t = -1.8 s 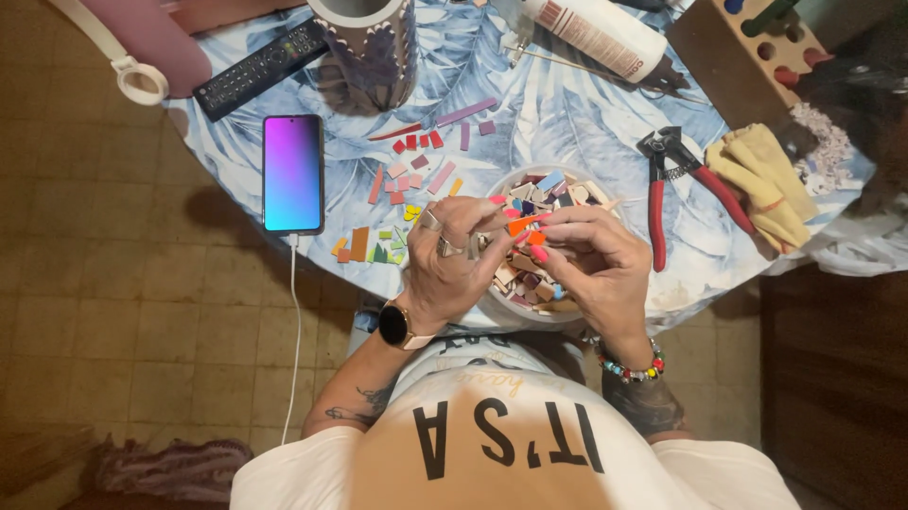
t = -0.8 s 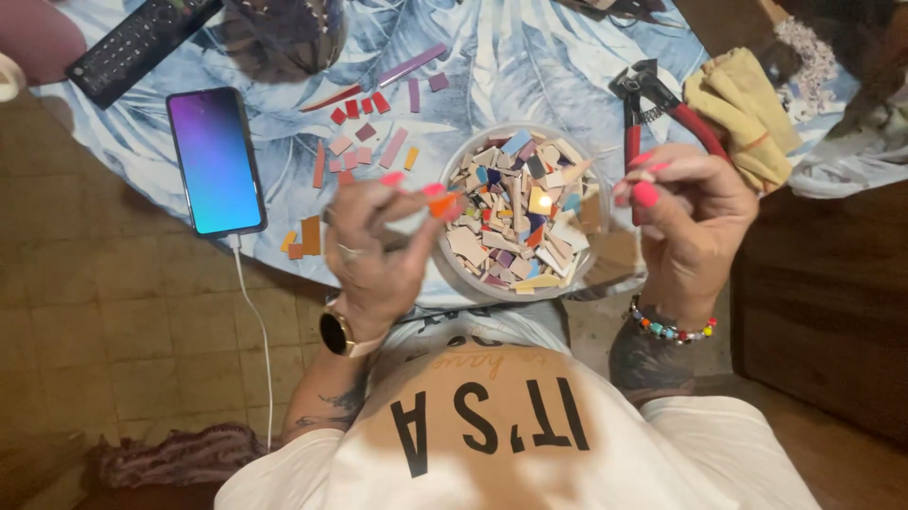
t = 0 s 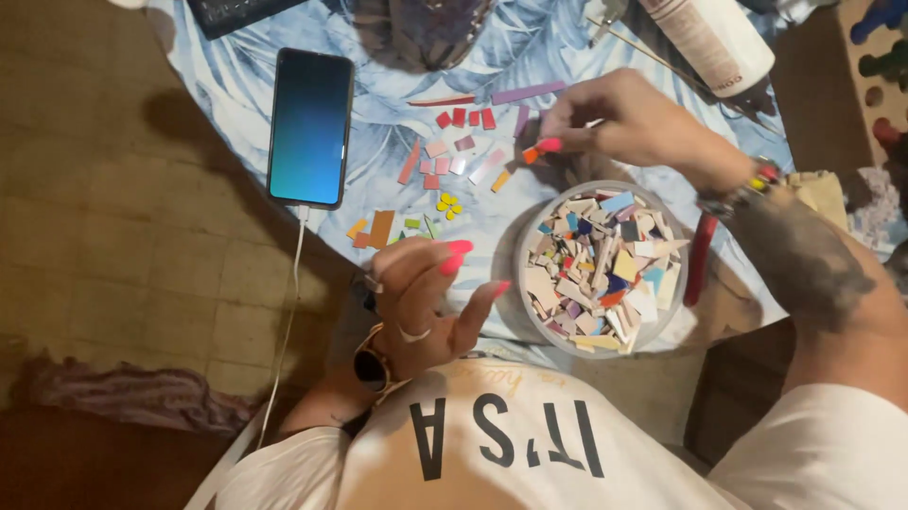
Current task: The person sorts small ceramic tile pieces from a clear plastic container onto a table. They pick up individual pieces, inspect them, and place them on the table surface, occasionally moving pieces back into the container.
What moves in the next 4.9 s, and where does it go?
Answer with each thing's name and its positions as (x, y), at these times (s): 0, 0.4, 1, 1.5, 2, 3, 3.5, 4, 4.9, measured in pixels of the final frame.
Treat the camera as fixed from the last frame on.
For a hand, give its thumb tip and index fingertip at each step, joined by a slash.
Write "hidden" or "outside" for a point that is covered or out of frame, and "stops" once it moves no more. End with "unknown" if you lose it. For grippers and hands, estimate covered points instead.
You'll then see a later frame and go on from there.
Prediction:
orange wedge tile: hidden hidden hidden hidden hidden hidden (677, 266) (569, 163) (540, 153)
left hand: (499, 283)/(454, 265) (448, 256)/(415, 244) (502, 275)/(489, 258) (663, 243)/(664, 238) (632, 262)/(630, 253) (700, 270)/(701, 259) (684, 285)/(706, 267) (495, 261)/(474, 226) (501, 252)/(491, 235)
right hand: (550, 141)/(551, 149) (541, 148)/(533, 149) (581, 138)/(576, 131) (729, 285)/(732, 276) (727, 269)/(732, 261) (697, 266)/(711, 251) (706, 270)/(707, 252) (589, 147)/(583, 152) (695, 120)/(691, 120)

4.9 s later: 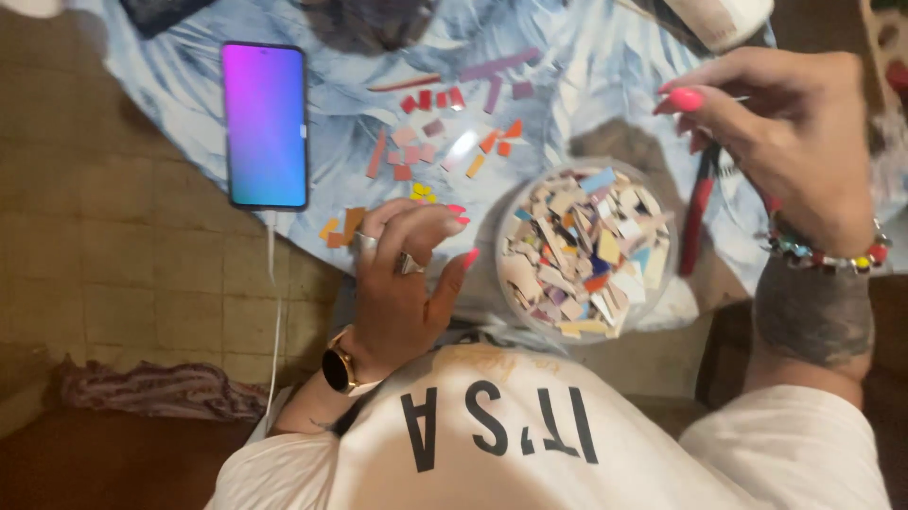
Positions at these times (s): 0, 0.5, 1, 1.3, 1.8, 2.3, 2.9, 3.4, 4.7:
long orange tile strip: (596, 282) (596, 282) (636, 272) (648, 269) (699, 221) (694, 248) (639, 266) (632, 268) (661, 194)
small orange tile shard: hidden hidden hidden hidden hidden hidden (639, 269) (643, 287) hidden
left hand: (462, 253)/(454, 234) (518, 282)/(515, 257) (532, 293)/(529, 275) (534, 292)/(534, 278) (616, 300)/(639, 277) (604, 277)/(620, 278) (618, 277)/(617, 268) (627, 289)/(636, 283) (590, 357)/(566, 307)
right hand: (668, 88)/(665, 88) (636, 302)/(634, 268) (665, 283)/(681, 275) (677, 280)/(692, 272) (729, 240)/(744, 237) (724, 269)/(742, 266) (670, 296)/(691, 295) (655, 295)/(677, 294) (712, 209)/(710, 198)

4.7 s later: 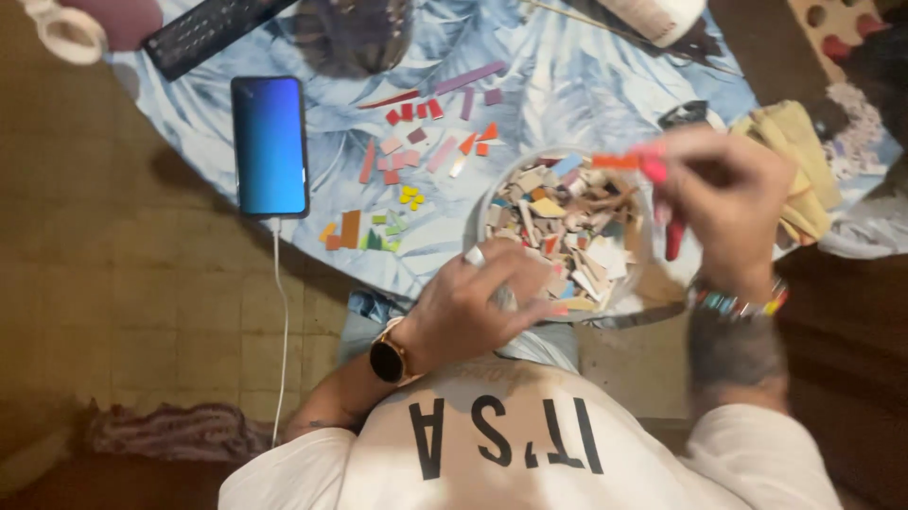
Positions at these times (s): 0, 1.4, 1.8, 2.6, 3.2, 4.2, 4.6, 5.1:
long orange tile strip: (616, 162) (521, 94) (594, 233) (598, 275) (600, 305) (589, 297) stops
left hand: (563, 311)/(536, 267) (475, 285)/(448, 249) (483, 267)/(481, 254) (525, 210)/(502, 207) (495, 217)/(496, 208) (531, 259)/(538, 253) (524, 254)/(533, 249) (539, 266)/(543, 256)
right hand: (652, 159)/(649, 150) (538, 80)/(546, 71) (624, 225)/(618, 226) (563, 229)/(578, 227) (620, 319)/(610, 307) (605, 318)/(589, 305) stops

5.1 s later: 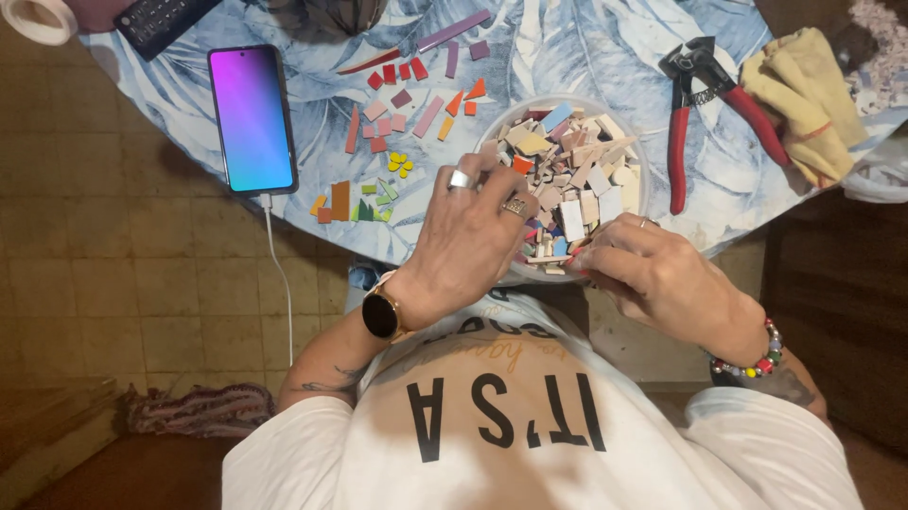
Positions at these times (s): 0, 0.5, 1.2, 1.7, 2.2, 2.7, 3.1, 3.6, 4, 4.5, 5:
long orange tile strip: (575, 252) (577, 251) hidden hidden hidden hidden hidden (605, 249) (623, 227) (644, 199) (666, 171)
left hand: (522, 219)/(524, 209) (530, 206)/(526, 202) (435, 52)/(423, 47) (499, 177)/(490, 155) (477, 200)/(489, 184) (549, 247)/(524, 206) (543, 221)/(515, 214) (520, 195)/(504, 193) (527, 194)/(510, 181) (520, 209)/(514, 189) (609, 259)/(618, 222)
right hand: (592, 273)/(578, 262) (597, 272)/(578, 264) (599, 277)/(576, 262) (553, 238)/(551, 220) (617, 193)/(617, 181) (630, 260)/(626, 252) (631, 245)/(632, 241) (622, 261)/(619, 250) (604, 259)/(598, 244) (563, 191)/(567, 181) (680, 166)/(698, 164)

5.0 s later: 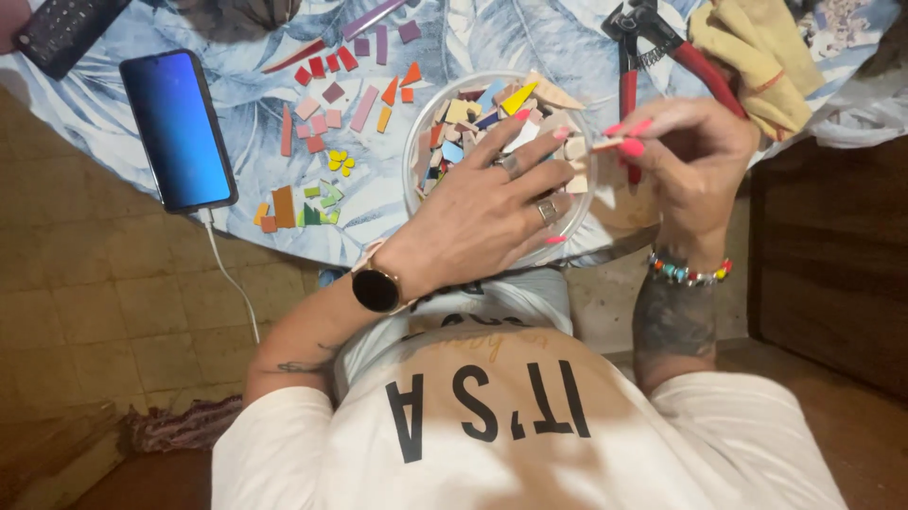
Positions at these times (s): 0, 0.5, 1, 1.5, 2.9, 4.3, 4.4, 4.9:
long orange tile strip: (607, 143) (593, 176) hidden hidden hidden hidden hidden hidden
small orange tile shard: (436, 135) hidden hidden hidden hidden (480, 137) (464, 122) (400, 62)
left hand: (559, 242)/(565, 202) (506, 223)/(488, 210) (544, 162)/(567, 108) (505, 181)/(501, 179) (509, 212)/(495, 183) (453, 154)/(452, 131) (445, 158)/(442, 136) (268, 204)/(269, 185)
right hand: (620, 136)/(638, 132) (611, 167)/(617, 175) (552, 171)/(581, 127) (556, 190)/(540, 168) (559, 152)/(570, 148) (475, 141)/(479, 111) (462, 143)/(470, 109) (374, 45)/(377, 53)

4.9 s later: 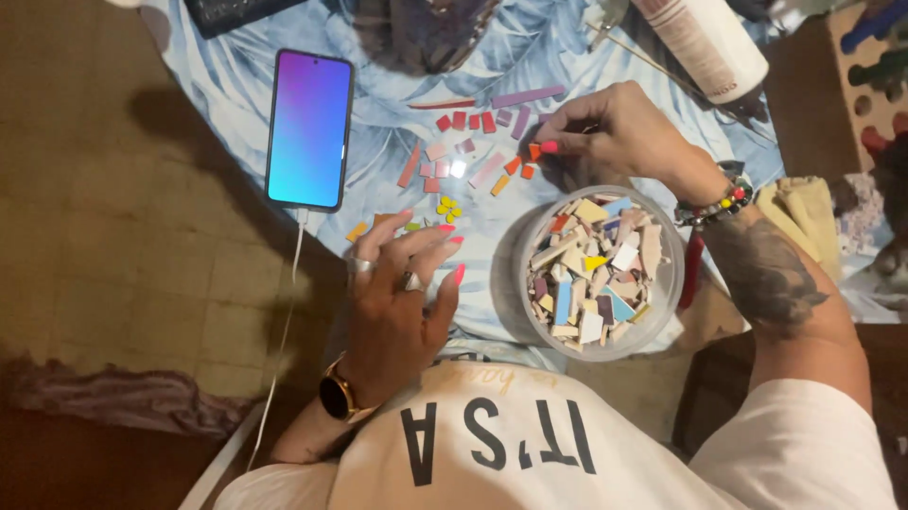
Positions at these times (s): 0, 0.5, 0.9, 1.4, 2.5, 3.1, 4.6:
left hand: (452, 268)/(452, 248) (459, 289)/(468, 275) (504, 420)/(498, 390) (653, 314)/(670, 228) (621, 235)/(629, 218) (601, 256)/(614, 237) (607, 271)/(616, 250)
right hand: (544, 142)/(539, 147) (578, 133)/(575, 122) (743, 265)/(740, 268) (679, 280)/(693, 245) (670, 291)/(699, 267) (648, 287)/(654, 268) (645, 245)/(653, 222)

